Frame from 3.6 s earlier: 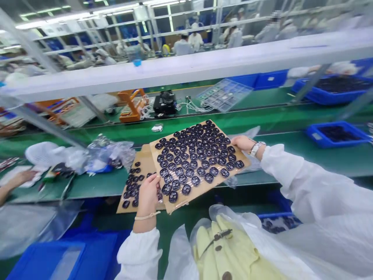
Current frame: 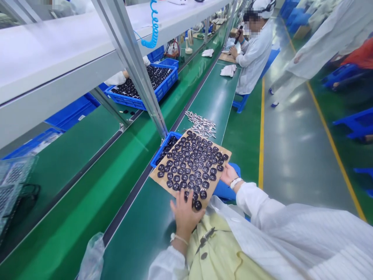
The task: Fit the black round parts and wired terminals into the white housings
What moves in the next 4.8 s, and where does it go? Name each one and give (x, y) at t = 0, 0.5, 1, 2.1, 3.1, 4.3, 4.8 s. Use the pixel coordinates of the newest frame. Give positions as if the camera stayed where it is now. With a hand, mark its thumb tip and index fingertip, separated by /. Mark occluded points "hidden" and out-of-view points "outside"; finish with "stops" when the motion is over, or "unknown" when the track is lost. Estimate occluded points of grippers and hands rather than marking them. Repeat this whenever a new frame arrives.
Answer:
brown cardboard sheet: (191, 172) (191, 169) (194, 170) (198, 170) (199, 172) stops
pile of black round parts: (191, 166) (191, 164) (194, 162) (196, 160) (199, 160) (202, 157) (201, 155)
left hand: (201, 208)/(190, 191) (205, 205)/(200, 188) (200, 193)/(197, 180) (180, 170)/(167, 163) (197, 187)/(190, 173) (221, 193)/(219, 177) (193, 174)/(195, 167)
right hand: (222, 163)/(217, 162) (220, 171)/(217, 168) (221, 166)/(219, 165) (223, 171)/(222, 166) (226, 172)/(224, 167) stops

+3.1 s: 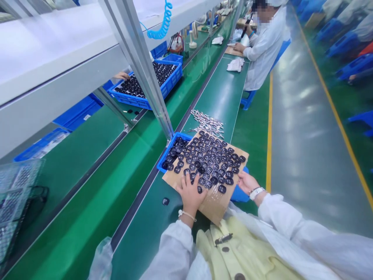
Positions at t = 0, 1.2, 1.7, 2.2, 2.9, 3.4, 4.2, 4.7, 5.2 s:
brown cardboard sheet: (207, 174) (207, 174) (207, 175) (208, 176) (207, 176) (206, 176) (207, 182) stops
pile of black round parts: (207, 161) (210, 158) (209, 157) (210, 156) (213, 155) (213, 155) (219, 160) stops
left hand: (205, 190)/(198, 175) (231, 197)/(229, 180) (201, 177)/(203, 169) (187, 166)/(183, 157) (191, 160)/(188, 152) (183, 154)/(178, 148) (203, 155)/(201, 148) (186, 164)/(174, 158) (195, 155)/(190, 146)

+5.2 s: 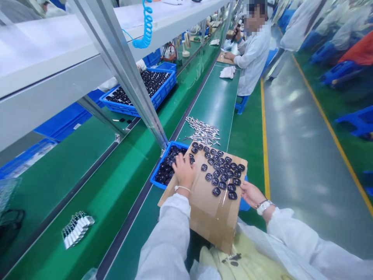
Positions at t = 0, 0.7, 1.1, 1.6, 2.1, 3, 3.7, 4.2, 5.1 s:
brown cardboard sheet: (206, 194) (207, 195) (210, 195) (211, 197) (211, 198) (208, 197) (211, 197) (213, 196) (212, 211)
pile of black round parts: (217, 167) (220, 169) (220, 172) (223, 175) (225, 175) (223, 175) (225, 174) (226, 173) (211, 179)
black round part: hidden hidden (129, 175) (129, 175) (140, 187) (166, 168) hidden hidden hidden
left hand: (192, 165)/(187, 156) (188, 161)/(185, 154) (206, 156)/(204, 149) (183, 164)/(180, 159) (143, 187)/(138, 185) (174, 167)/(170, 163) (199, 174)/(196, 164) (178, 186)/(168, 178) (197, 242)/(195, 233)
right hand: (238, 188)/(235, 181) (237, 187)/(235, 180) (236, 187)/(234, 181) (238, 187)/(235, 181) (239, 188)/(235, 182) (237, 189)/(233, 182) (239, 187)/(236, 181) (242, 184)/(238, 180) (231, 181)/(223, 173)

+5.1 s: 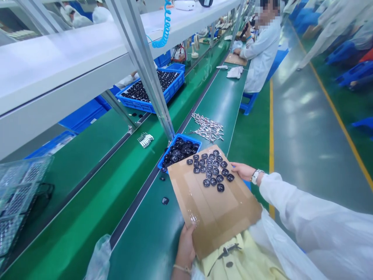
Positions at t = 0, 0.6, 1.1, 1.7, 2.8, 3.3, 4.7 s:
brown cardboard sheet: (211, 198) (215, 191) (211, 184) (214, 183) (216, 187) (222, 186) (222, 188)
pile of black round parts: (212, 169) (211, 160) (202, 159) (202, 158) (193, 152) (191, 154) (176, 156)
left hand: (196, 222)/(194, 216) (209, 220)/(207, 210) (214, 216)/(216, 211) (213, 185)/(205, 173) (184, 160)/(180, 152) (203, 160)/(198, 148) (202, 161)/(201, 152)
right hand: (231, 171)/(224, 165) (230, 162)/(224, 155) (247, 168)/(243, 167) (246, 181)/(242, 177) (248, 181)/(243, 178) (254, 179)/(251, 177) (253, 178)/(248, 175)

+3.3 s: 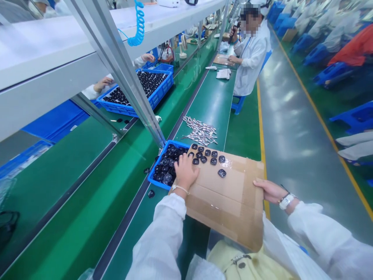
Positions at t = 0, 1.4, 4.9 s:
pile of black round parts: (185, 161) (170, 165) (173, 167)
black round part: (146, 170) (146, 170) (145, 157)
left hand: (199, 168)/(193, 156) (198, 169)/(196, 160) (155, 161)/(154, 161)

